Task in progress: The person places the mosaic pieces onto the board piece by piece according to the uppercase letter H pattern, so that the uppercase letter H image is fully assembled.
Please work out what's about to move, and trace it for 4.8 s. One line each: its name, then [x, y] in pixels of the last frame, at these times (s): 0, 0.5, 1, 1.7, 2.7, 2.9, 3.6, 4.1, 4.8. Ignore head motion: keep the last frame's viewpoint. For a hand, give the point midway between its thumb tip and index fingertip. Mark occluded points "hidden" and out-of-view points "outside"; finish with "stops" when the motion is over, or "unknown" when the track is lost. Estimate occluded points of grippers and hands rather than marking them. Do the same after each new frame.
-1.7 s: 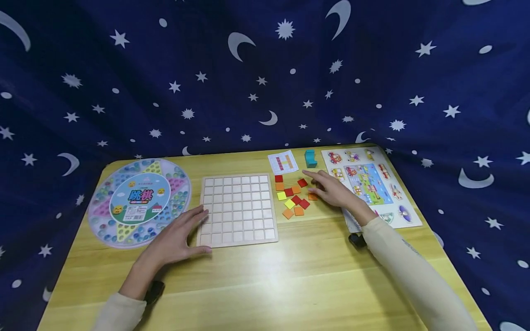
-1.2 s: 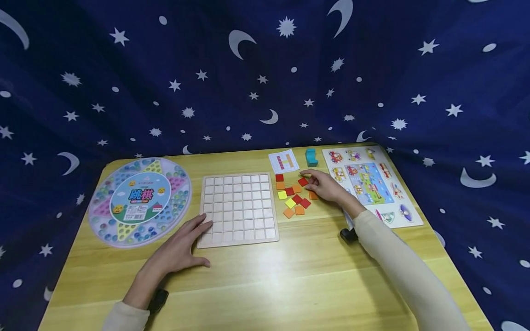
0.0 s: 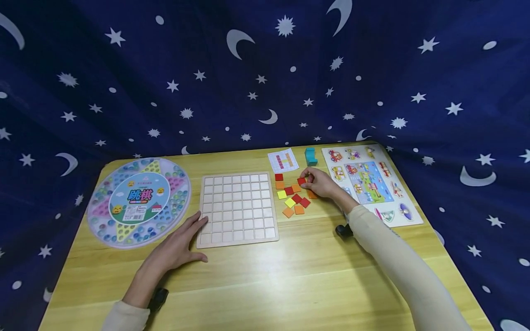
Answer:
red square mosaic tile: [302, 180] [302, 182] [301, 182] [295, 181] [252, 188] [247, 189] [231, 185] stops
right hand: [308, 182] [309, 183] [308, 183] [300, 182] [257, 191] [250, 192] [234, 189] stops

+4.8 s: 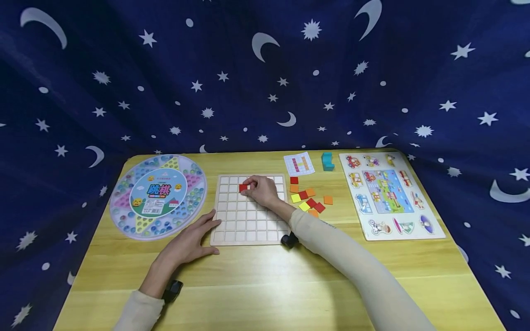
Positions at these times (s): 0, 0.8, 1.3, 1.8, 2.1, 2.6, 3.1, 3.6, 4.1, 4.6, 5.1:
right hand: [246, 189] [245, 189] [246, 191] [248, 189] [250, 189] [251, 188] [302, 182] [301, 181] [302, 181] [304, 181] [291, 183]

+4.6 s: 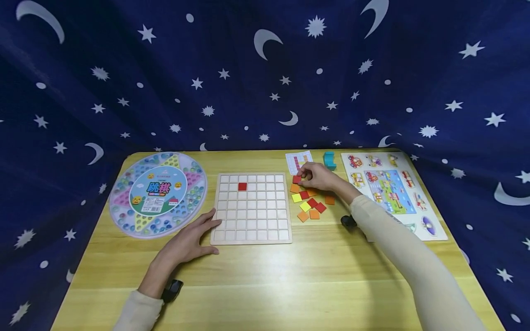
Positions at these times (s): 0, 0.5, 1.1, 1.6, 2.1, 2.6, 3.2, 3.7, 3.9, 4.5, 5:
red square mosaic tile: [296, 179] [285, 180] [250, 189] [243, 194] stops
right hand: [305, 181] [292, 182] [258, 190] [249, 196] [249, 197] [248, 197] [248, 197] [247, 197] [247, 197] [252, 193] [307, 190]

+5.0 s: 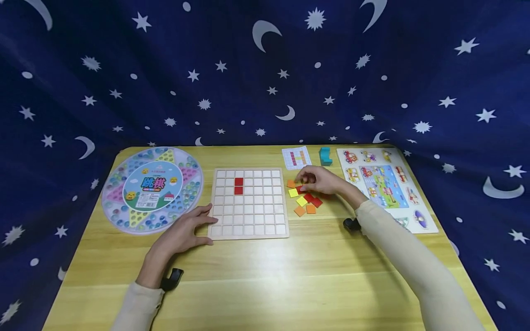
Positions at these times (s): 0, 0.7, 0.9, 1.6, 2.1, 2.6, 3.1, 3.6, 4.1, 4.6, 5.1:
red square mosaic tile: [300, 190] [300, 190] [299, 188] [298, 187] [290, 187] [252, 193] [239, 197] stops
right hand: [304, 185] [308, 190] [307, 190] [306, 189] [297, 190] [260, 195] [247, 199] stops

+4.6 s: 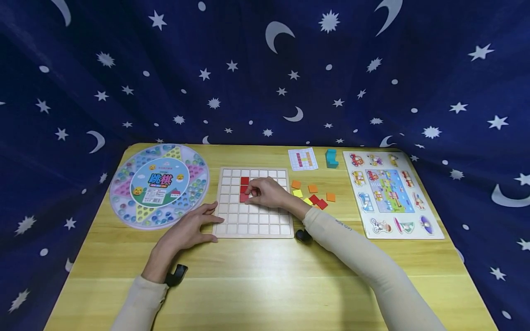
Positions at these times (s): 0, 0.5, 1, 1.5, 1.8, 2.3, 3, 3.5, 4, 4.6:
right hand: [251, 201] [251, 200] [251, 202] [251, 202] [251, 201] [251, 202] [285, 191] [315, 192] [320, 200] [319, 198]

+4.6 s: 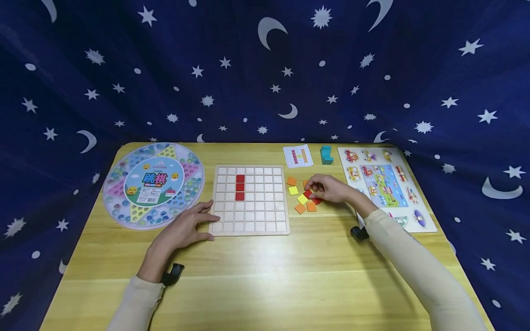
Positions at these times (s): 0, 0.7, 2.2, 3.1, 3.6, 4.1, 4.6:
red square mosaic tile: [308, 194] [306, 190] [300, 190] [252, 197] [240, 204] stops
right hand: [314, 195] [313, 193] [306, 192] [258, 201] [246, 208] stops

